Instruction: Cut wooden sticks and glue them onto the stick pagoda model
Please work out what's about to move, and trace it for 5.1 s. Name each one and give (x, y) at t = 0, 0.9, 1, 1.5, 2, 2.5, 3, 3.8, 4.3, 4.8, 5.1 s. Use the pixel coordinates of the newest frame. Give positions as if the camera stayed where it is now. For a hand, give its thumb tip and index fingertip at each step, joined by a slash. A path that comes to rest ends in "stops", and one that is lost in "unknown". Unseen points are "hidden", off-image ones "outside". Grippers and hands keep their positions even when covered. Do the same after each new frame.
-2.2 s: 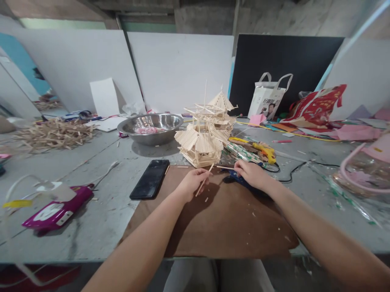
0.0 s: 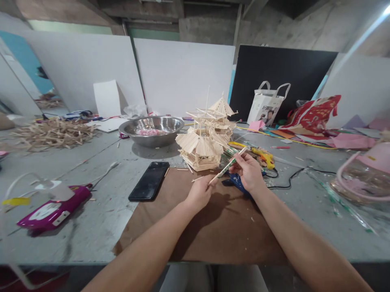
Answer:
short wooden stick: (213, 180) (242, 173) (251, 189) (272, 227) (306, 287) (219, 176) (219, 179) (219, 181) (212, 180) (208, 174) (205, 170)
long wooden chopstick: (230, 164) (229, 120) (232, 114) (241, 122) (244, 145) (233, 171) (231, 170) (234, 172) (261, 165) (240, 188) (233, 202)
long wooden chopstick: (230, 165) (229, 120) (232, 115) (241, 123) (244, 146) (233, 172) (232, 171) (234, 173) (261, 166) (238, 188) (229, 202)
clear green-printed chopstick wrapper: (230, 164) (235, 120) (237, 115) (245, 122) (246, 146) (233, 172) (229, 173) (230, 176) (224, 175) (220, 170) (216, 172)
left hand: (216, 179)/(219, 185) (254, 174)/(265, 172) (267, 192)/(283, 192) unknown
right hand: (236, 155)/(236, 158) (262, 120)/(257, 121) (265, 117)/(261, 117) (272, 117)/(268, 118) (264, 138)/(261, 140) (240, 161)/(238, 164) (232, 166)/(229, 171) (246, 160)/(243, 163) (290, 159)/(286, 160) (249, 159)/(246, 164) (233, 169)/(230, 174)

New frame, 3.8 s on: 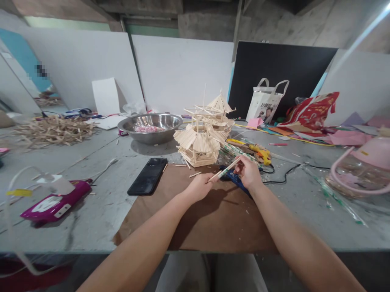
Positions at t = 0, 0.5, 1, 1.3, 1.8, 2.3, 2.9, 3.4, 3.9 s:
short wooden stick: (214, 176) (208, 175) (204, 170) (202, 166) (191, 149) (197, 151) (229, 187) (213, 173) (212, 171)
long wooden chopstick: (229, 167) (257, 161) (235, 182) (228, 196) (229, 190) (230, 190) (231, 187) (229, 186) (223, 188)
long wooden chopstick: (230, 168) (257, 162) (233, 182) (225, 196) (228, 190) (229, 190) (231, 187) (229, 185) (216, 179)
clear green-printed chopstick wrapper: (225, 171) (220, 170) (216, 165) (212, 167) (227, 181) (227, 183) (230, 177) (225, 196) (228, 185)
left hand: (217, 177)/(218, 184) (206, 177)/(204, 180) (199, 175)/(199, 176) (201, 172)/(199, 170) (193, 149)/(193, 156) (198, 148)/(195, 154) (233, 187)/(226, 196) (217, 178)/(218, 177) (216, 176)/(216, 177)
right hand: (242, 155)/(238, 158) (284, 155)/(280, 156) (244, 154)/(242, 159) (228, 165)/(226, 169) (232, 161)/(229, 167) (230, 162)/(229, 168) (234, 159)/(232, 166) (236, 157)/(234, 162) (232, 161)/(230, 163)

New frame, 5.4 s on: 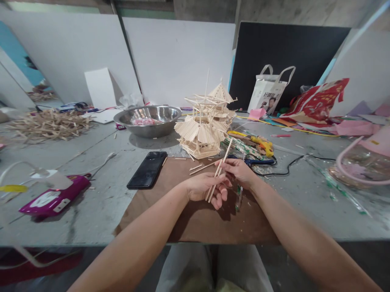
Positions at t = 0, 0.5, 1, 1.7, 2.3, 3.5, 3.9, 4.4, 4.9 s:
blue cutting pliers: (256, 162) (256, 162) (256, 162) (256, 162) (256, 162) (245, 168) (249, 155) (257, 136) (248, 137)
short wooden stick: (211, 187) (216, 181) (220, 181) (220, 178) (220, 179) (208, 156) (210, 156) (212, 158) (212, 158)
long wooden chopstick: (221, 170) (226, 162) (226, 161) (226, 160) (225, 159) (214, 140) (216, 140) (217, 145) (216, 145)
clear green-printed chopstick wrapper: (239, 198) (246, 199) (268, 180) (268, 180) (268, 180) hidden hidden hidden hidden
left hand: (226, 175)/(231, 186) (224, 172)/(225, 176) (226, 178)/(227, 181) (225, 177)/(227, 180) (226, 178)/(227, 180) (212, 160)/(213, 167) (213, 162)/(215, 165) (216, 164)/(216, 170) (216, 163)/(216, 168)
right hand: (221, 165)/(216, 165) (224, 161)/(223, 163) (222, 164)/(219, 164) (222, 165)/(219, 165) (222, 166)/(219, 164) (242, 175)/(248, 172) (242, 159)/(247, 155) (260, 145)/(258, 148) (250, 149)/(242, 143)

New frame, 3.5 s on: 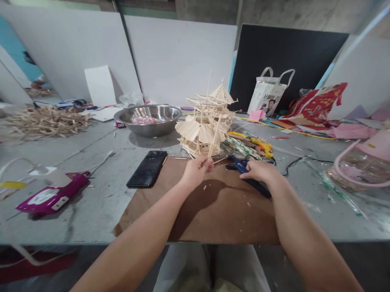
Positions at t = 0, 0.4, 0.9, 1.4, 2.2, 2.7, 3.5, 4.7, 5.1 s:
blue cutting pliers: (245, 169) (249, 156) (258, 137) (248, 138) (250, 140) (246, 140) (254, 144) (228, 154) (229, 155)
long wooden chopstick: (214, 140) (217, 140) (217, 145) (217, 146) (214, 140) (221, 143) (223, 145) (228, 146) (228, 146)
left hand: (212, 160)/(213, 167) (214, 162)/(215, 165) (216, 164)/(216, 170) (216, 164)/(217, 169) (212, 162)/(213, 169) (216, 164)/(216, 172) (216, 167)/(216, 174) (205, 163)/(205, 162) (205, 163)/(206, 160)
right hand: (241, 176)/(248, 173) (242, 160)/(247, 156) (260, 146)/(258, 149) (250, 150)/(243, 144) (252, 150)/(243, 146) (248, 151)/(240, 146) (246, 156)/(233, 150) (236, 167)/(231, 147) (235, 167)/(232, 145)

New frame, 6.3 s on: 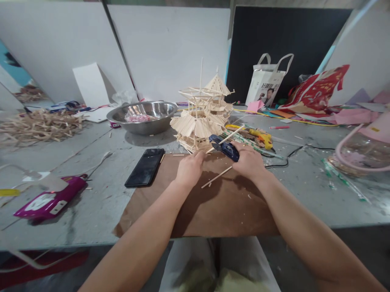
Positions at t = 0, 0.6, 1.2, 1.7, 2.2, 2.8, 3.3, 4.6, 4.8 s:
blue cutting pliers: (226, 148) (225, 149) (226, 150) (225, 149) (227, 146) (220, 154) stops
short wooden stick: (209, 151) (211, 150) (211, 150) (210, 150) (201, 148) (206, 156) (205, 158) hidden hidden
long wooden chopstick: (227, 139) (225, 138) (224, 139) (223, 138) (223, 139) (219, 142) (221, 142) (224, 145) (224, 145)
left hand: (202, 159)/(204, 157) (204, 160)/(205, 157) (207, 158)/(206, 160) (207, 157)/(206, 160) (200, 153)/(200, 160) (211, 159)/(210, 152) (210, 157)/(212, 157) (213, 160)/(214, 164) (215, 159)/(216, 166)
right hand: (235, 161)/(230, 143) (232, 162)/(229, 152) (229, 161)/(229, 157) (228, 161)/(228, 157) (230, 160)/(229, 150) (227, 166)/(223, 155) (226, 166)/(221, 152) (229, 169)/(217, 152) (229, 167)/(219, 149)

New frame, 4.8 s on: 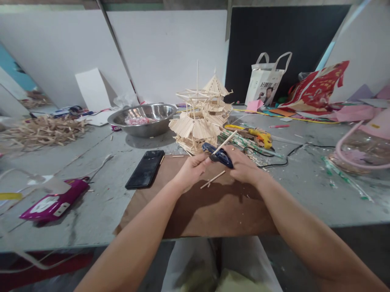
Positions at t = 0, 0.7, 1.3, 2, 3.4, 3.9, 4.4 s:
blue cutting pliers: (219, 156) (219, 159) (219, 157) (222, 158) (251, 163) stops
long wooden chopstick: (221, 146) (222, 149) (219, 145) (223, 149) (214, 161) (213, 161) (221, 157)
left hand: (212, 160)/(214, 167) (209, 165)/(214, 171) (209, 160)/(213, 166) (214, 164)/(218, 172) (211, 165)/(205, 168) (212, 164)/(206, 168) (198, 156)/(200, 159)
right hand: (227, 167)/(217, 150) (226, 169)/(217, 155) (225, 168)/(221, 158) (228, 170)/(216, 147) (216, 162)/(216, 161) (216, 161)/(219, 163) (224, 157)/(220, 155)

